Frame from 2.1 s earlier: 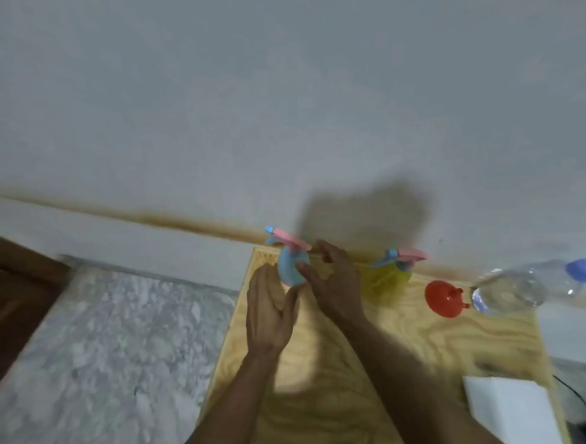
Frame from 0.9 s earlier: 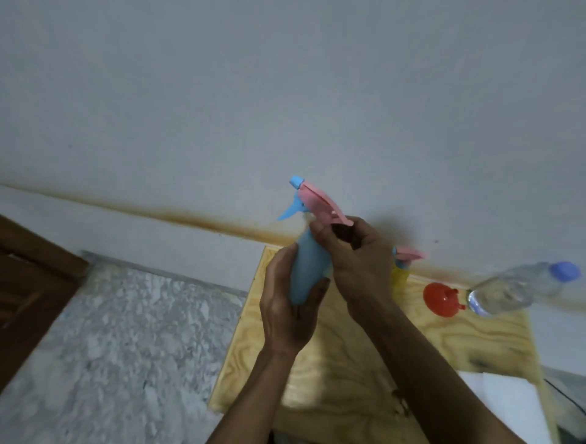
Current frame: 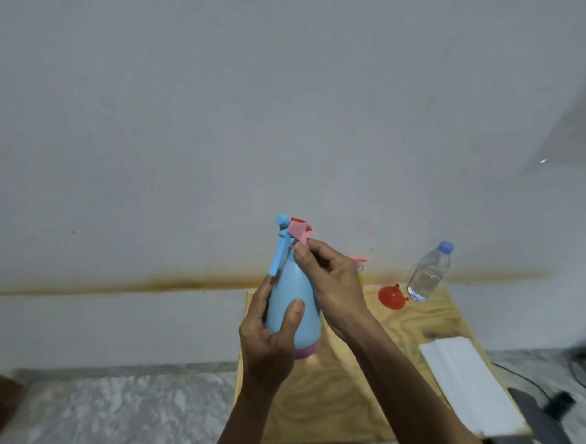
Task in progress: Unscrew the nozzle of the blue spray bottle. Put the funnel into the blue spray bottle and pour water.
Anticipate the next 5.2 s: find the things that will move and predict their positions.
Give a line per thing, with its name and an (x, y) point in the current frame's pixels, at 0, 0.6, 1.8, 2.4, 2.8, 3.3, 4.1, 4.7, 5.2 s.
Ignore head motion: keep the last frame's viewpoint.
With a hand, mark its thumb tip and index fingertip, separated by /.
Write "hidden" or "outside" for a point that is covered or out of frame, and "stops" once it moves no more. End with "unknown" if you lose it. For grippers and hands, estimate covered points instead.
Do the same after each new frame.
blue spray bottle body: (294, 304) (296, 289) (274, 297) (285, 329) (306, 346) (328, 361) (340, 371) stops
pink and blue spray nozzle: (295, 230) (309, 210) (268, 214) (383, 183) (372, 303) (352, 337) (356, 344) stops
left hand: (296, 303)/(277, 274) (295, 285)/(274, 256) (286, 298)/(259, 262) (296, 330)/(268, 294) (320, 347)/(288, 318) (338, 366)/(317, 347) (352, 382)/(328, 360) (349, 376)/(329, 361) (350, 373)/(330, 361)
right hand: (292, 249)/(291, 244) (303, 237)/(296, 233) (278, 238)/(278, 233) (382, 209)/(375, 210) (376, 316)/(373, 322) (356, 347)/(355, 355) (365, 338)/(365, 340) (390, 290)/(396, 286) (386, 285)/(392, 283)

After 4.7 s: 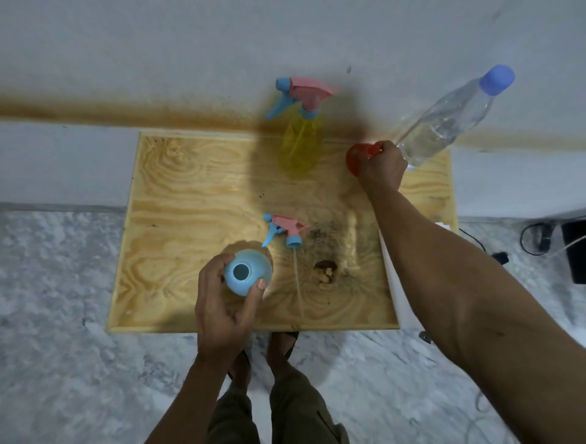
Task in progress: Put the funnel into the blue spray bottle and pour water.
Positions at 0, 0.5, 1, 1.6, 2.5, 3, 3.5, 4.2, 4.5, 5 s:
blue spray bottle body: (247, 272) (248, 272) (250, 270) (244, 277) (246, 279) (243, 288) (245, 290) (251, 274) stops
red funnel: (360, 157) (354, 155) (249, 227) (253, 255) (244, 254) (236, 272) stops
clear plastic water bottle: (441, 125) (441, 125) (441, 125) (441, 125) (441, 125) (441, 125) (441, 125) (441, 125) (441, 125) (451, 118)
left hand: (258, 283)/(234, 259) (259, 282)/(236, 258) (260, 283)/(238, 260) (263, 285)/(239, 261) (266, 285)/(239, 258) (267, 293)/(236, 266) (265, 290)/(236, 268) (337, 317)/(326, 301) (414, 211)/(392, 185) (462, 139)/(442, 96)
right hand: (365, 151)/(376, 145) (358, 145)/(369, 141) (263, 243)/(276, 234) (254, 284)/(256, 215) (261, 293)/(266, 266) (254, 309)/(258, 273) (259, 300)/(266, 272) (449, 220)/(454, 212) (516, 119)/(530, 113) (495, 74)/(506, 61)

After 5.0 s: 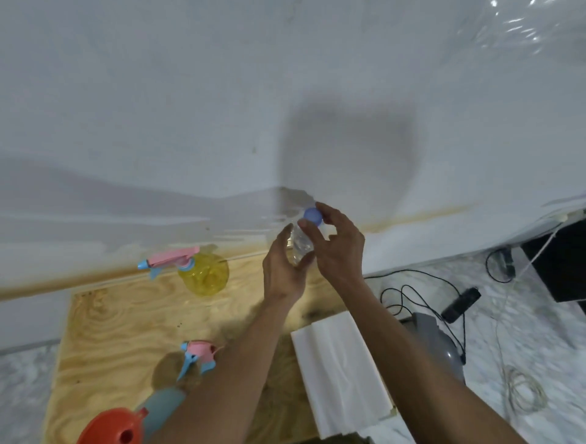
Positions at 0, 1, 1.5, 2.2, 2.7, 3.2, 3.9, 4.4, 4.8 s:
clear plastic water bottle: (302, 241) (246, 377) (240, 395) (232, 418) (230, 423) (237, 412) (230, 427) (235, 418) (237, 415)
blue bottle cap: (312, 216) (245, 366) outside outside outside outside outside (292, 405) (288, 407)
left hand: (315, 255)/(291, 225) (257, 391)/(228, 346) unknown
right hand: (304, 219)/(316, 203) (235, 378)/(245, 353) outside/(215, 426) outside/(224, 430) outside/(224, 433) outside/(222, 429) outside/(217, 422) (288, 405)/(296, 382) (290, 402)/(291, 390)

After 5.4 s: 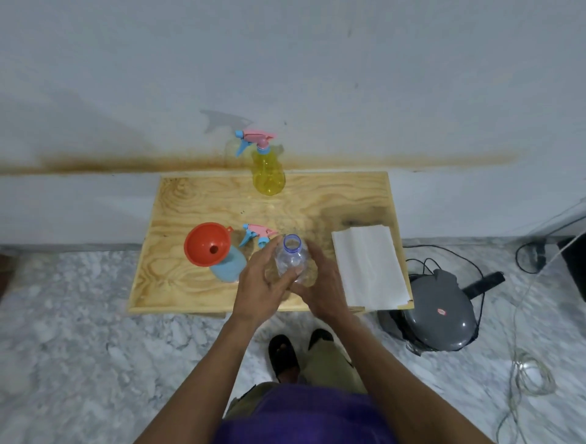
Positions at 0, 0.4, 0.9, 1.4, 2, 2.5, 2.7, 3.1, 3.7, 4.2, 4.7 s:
clear plastic water bottle: (291, 259) (292, 255) (289, 243) (258, 217) (256, 255) (254, 245) stops
left hand: (300, 265)/(281, 235) (254, 265)/(221, 240) (225, 253)/(183, 231) (220, 257)/(182, 229) (219, 256)/(183, 227) (218, 256)/(188, 224) stops
right hand: (283, 282)/(306, 241) (275, 271)/(295, 236) (271, 252)/(294, 218) (248, 211)/(290, 169) (236, 264)/(242, 214) (237, 258)/(234, 212) (238, 257)/(236, 211) (242, 257)/(237, 212) stops

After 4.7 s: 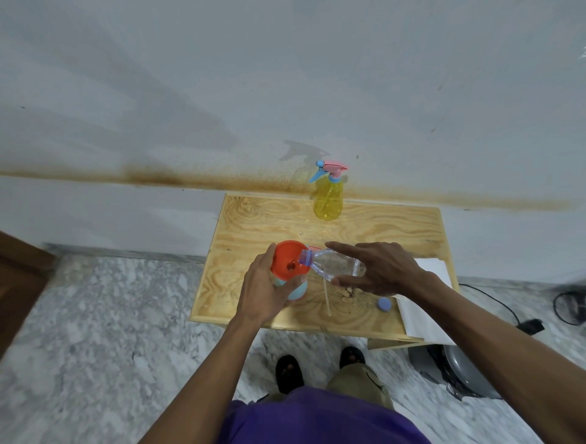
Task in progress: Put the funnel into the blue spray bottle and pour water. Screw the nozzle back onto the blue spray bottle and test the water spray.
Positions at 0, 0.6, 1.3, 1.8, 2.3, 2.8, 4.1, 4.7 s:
red funnel: (290, 260) (289, 260) (291, 260) (290, 260) (289, 259) (343, 229) (354, 258) (354, 258)
clear plastic water bottle: (345, 267) (357, 274) (371, 270) (379, 272) (380, 271) (384, 268) (392, 269) (383, 274)
left hand: (306, 275)/(274, 240) (303, 276)/(271, 241) (303, 278)/(273, 242) (304, 278)/(272, 243) (306, 277)/(272, 241) (362, 247)/(337, 211) (340, 228)/(331, 210) (290, 291)/(271, 261)
right hand: (333, 279)/(325, 236) (336, 274)/(356, 235) (353, 269)/(385, 252) (364, 274)/(392, 254) (365, 275)/(391, 254) (365, 273)/(391, 253) (371, 273)/(396, 256) (347, 291)/(353, 280)

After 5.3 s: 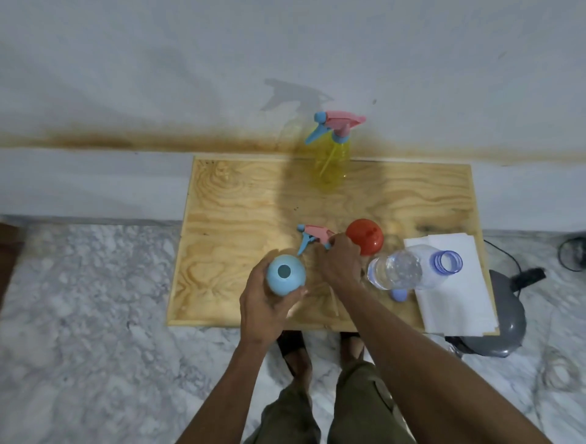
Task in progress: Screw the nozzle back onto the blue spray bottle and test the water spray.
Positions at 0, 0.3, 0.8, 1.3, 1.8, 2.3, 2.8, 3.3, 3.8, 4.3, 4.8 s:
blue spray bottle body: (286, 275) (281, 275) (269, 244) (320, 253) (355, 289) (344, 267) (268, 234) (241, 228) (246, 232) (263, 248) (271, 288)
pink and blue spray nozzle: (316, 234) (321, 219) outside hidden (459, 158) (457, 77) outside (258, 34) (199, 56) (226, 68) (255, 161)
left hand: (304, 290)/(274, 257) (296, 284)/(270, 255) (288, 267)/(236, 220) (371, 300)/(310, 228) (469, 391)/(375, 293) (452, 364)/(355, 253) (264, 283)/(195, 171) (195, 256)/(137, 156) (220, 247)/(163, 167) (252, 278)/(210, 205) (262, 334)/(219, 270)
right hand: (322, 243)/(328, 244) (326, 230)/(328, 234) (434, 69)/(452, 64) unknown

